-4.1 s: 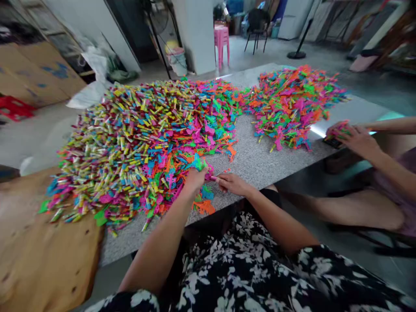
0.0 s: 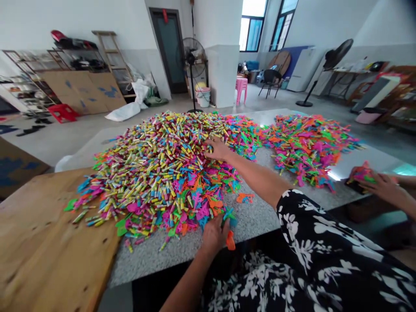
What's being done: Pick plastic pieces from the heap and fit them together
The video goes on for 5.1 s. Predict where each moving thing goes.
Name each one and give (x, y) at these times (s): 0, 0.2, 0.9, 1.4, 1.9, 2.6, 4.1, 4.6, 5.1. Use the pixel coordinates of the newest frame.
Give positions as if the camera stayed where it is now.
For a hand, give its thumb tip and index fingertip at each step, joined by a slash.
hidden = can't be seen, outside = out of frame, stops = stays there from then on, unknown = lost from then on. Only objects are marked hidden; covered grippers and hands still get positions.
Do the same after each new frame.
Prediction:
handful of foil-wrapped tubes: (208, 150) (213, 165) (241, 186) (229, 187) (228, 190) hidden hidden hidden hidden
left hand: (227, 220)/(227, 216) (226, 218)/(225, 218) (229, 207)/(227, 206) (211, 205)/(209, 206) (219, 203)/(217, 204) (225, 209)/(223, 213) (239, 219)/(235, 219) (250, 203)/(249, 194) (240, 194)/(237, 193)
right hand: (204, 155)/(206, 142) (212, 170)/(211, 156) (246, 193)/(243, 193) (236, 190)/(234, 184) (234, 193)/(230, 186) (230, 195)/(230, 196) (251, 217)/(247, 217) (263, 187)/(261, 185) (252, 181)/(252, 184)

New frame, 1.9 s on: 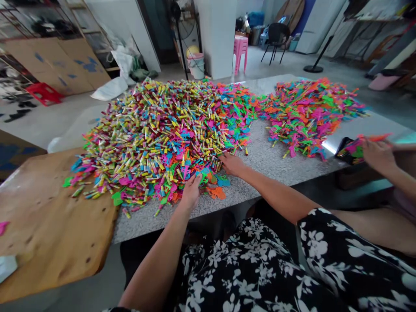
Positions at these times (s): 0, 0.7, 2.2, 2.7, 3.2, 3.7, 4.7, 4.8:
yellow foil-wrapped tube: hidden hidden hidden hidden (242, 150) (228, 165) (228, 168) (229, 170)
left hand: (204, 174)/(204, 176) (209, 178)/(208, 183) (224, 188)/(221, 188) (238, 174)/(237, 166) (226, 165)/(224, 165) (222, 166)/(219, 166) (223, 167)/(219, 168) (224, 168)/(220, 169)
right hand: (223, 165)/(220, 160) (215, 166)/(216, 167) (236, 185)/(232, 186) (252, 159)/(250, 157) (241, 154)/(242, 157) (229, 166)/(228, 165) (230, 169)/(226, 171) (230, 169)/(226, 172)

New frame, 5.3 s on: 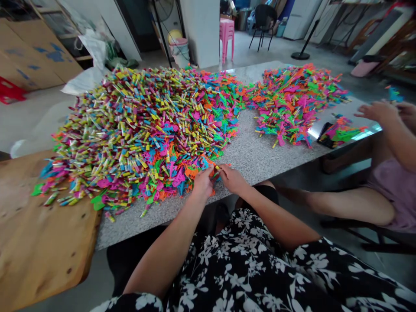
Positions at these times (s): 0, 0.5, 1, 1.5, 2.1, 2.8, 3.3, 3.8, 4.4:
orange and blue plastic toy piece: (212, 170) (257, 126) hidden hidden hidden hidden hidden hidden hidden
yellow foil-wrapped tube: (218, 168) (259, 135) hidden hidden hidden hidden hidden hidden hidden
blue plastic toy piece: hidden (217, 178) (210, 161) (191, 158) (194, 157) (196, 160) (203, 166) (258, 130) hidden
yellow foil-wrapped tube: hidden hidden hidden hidden (208, 159) (208, 162) (212, 169) (256, 138) hidden
left hand: (214, 165)/(212, 167) (217, 172)/(216, 169) (209, 164)/(206, 163) (195, 158)/(192, 158) (199, 159)/(194, 158) (202, 162)/(197, 161) (209, 173)/(202, 169) (202, 171)/(198, 163) (198, 172)/(199, 169)
right hand: (216, 171)/(215, 171) (252, 140)/(250, 144) (213, 156)/(215, 151) (207, 169)/(210, 167) (206, 160)/(205, 159) (209, 165)/(205, 164) (213, 172)/(209, 170) (250, 143)/(247, 139) (206, 157)/(210, 155)

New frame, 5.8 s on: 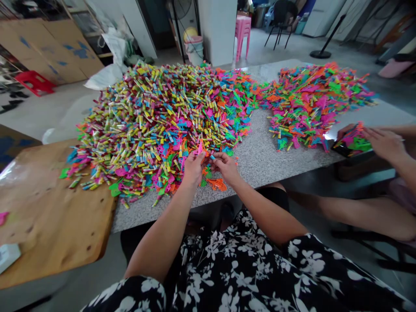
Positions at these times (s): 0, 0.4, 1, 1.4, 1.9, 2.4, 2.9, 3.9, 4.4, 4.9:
pink and orange plastic toy piece: (201, 151) (201, 151) (215, 152) hidden hidden hidden hidden hidden hidden hidden
blue foil-wrapped tube: (213, 158) (211, 158) (223, 157) hidden hidden hidden hidden hidden hidden hidden
orange plastic toy gun: (217, 184) (217, 184) (217, 184) (217, 184) (222, 185) (215, 169) (215, 173) (295, 126) hidden hidden
left hand: (207, 152)/(205, 152) (206, 151)/(205, 152) (213, 159)/(210, 157) (219, 186)/(218, 180) (219, 188)/(217, 181) (215, 168)/(215, 168) (215, 170)/(215, 170) (205, 168)/(204, 160) (210, 164)/(203, 161) (208, 165)/(205, 158)
right hand: (212, 159)/(214, 156) (211, 160)/(211, 159) (224, 157)/(225, 156) (223, 154)/(221, 153) (215, 156)/(211, 152) (216, 159)/(213, 157) (221, 166)/(215, 163) (253, 141)/(252, 134) (217, 157)/(218, 155) unknown

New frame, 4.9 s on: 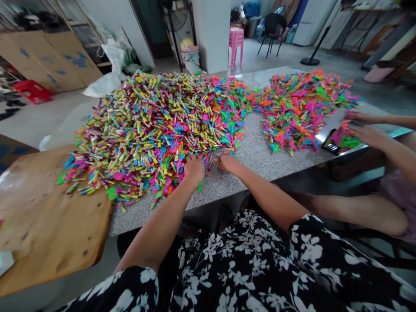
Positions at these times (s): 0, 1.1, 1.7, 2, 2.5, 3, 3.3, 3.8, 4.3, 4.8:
blue and pink plastic toy piece: hidden (197, 157) (200, 160) (201, 161) (205, 165) hidden hidden hidden hidden hidden
green plastic toy piece: hidden hidden hidden hidden hidden (205, 191) (205, 191) (208, 188) (214, 185) (215, 184)
left hand: (204, 167)/(201, 161) (200, 153)/(196, 156) (205, 157)/(202, 158) (206, 158)/(203, 159) (210, 161)/(206, 164) (207, 180)/(206, 168) (208, 181)/(199, 172) (205, 190)/(211, 180) (211, 189)/(212, 180) (213, 187)/(213, 179)

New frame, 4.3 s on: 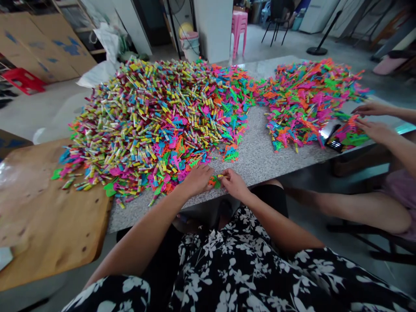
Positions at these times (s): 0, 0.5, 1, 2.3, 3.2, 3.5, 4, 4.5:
orange and green plastic toy piece: hidden hidden hidden hidden (201, 156) (201, 155) (202, 155) (229, 142)
pink foil-wrapped tube: hidden hidden hidden hidden (213, 160) (213, 161) (213, 162) (236, 149)
left hand: (211, 186)/(213, 177) (214, 184)/(214, 176) (219, 180)/(217, 179) (200, 164)/(196, 160) (204, 152)/(200, 152) (205, 150)/(200, 151) (203, 152)/(199, 152) (204, 164)/(204, 159)
right hand: (220, 178)/(222, 177) (220, 177)/(221, 174) (223, 171)/(220, 172) (232, 149)/(230, 149) (210, 159)/(213, 162) (211, 159)/(213, 163) (212, 163)/(213, 165) (237, 146)/(235, 150)

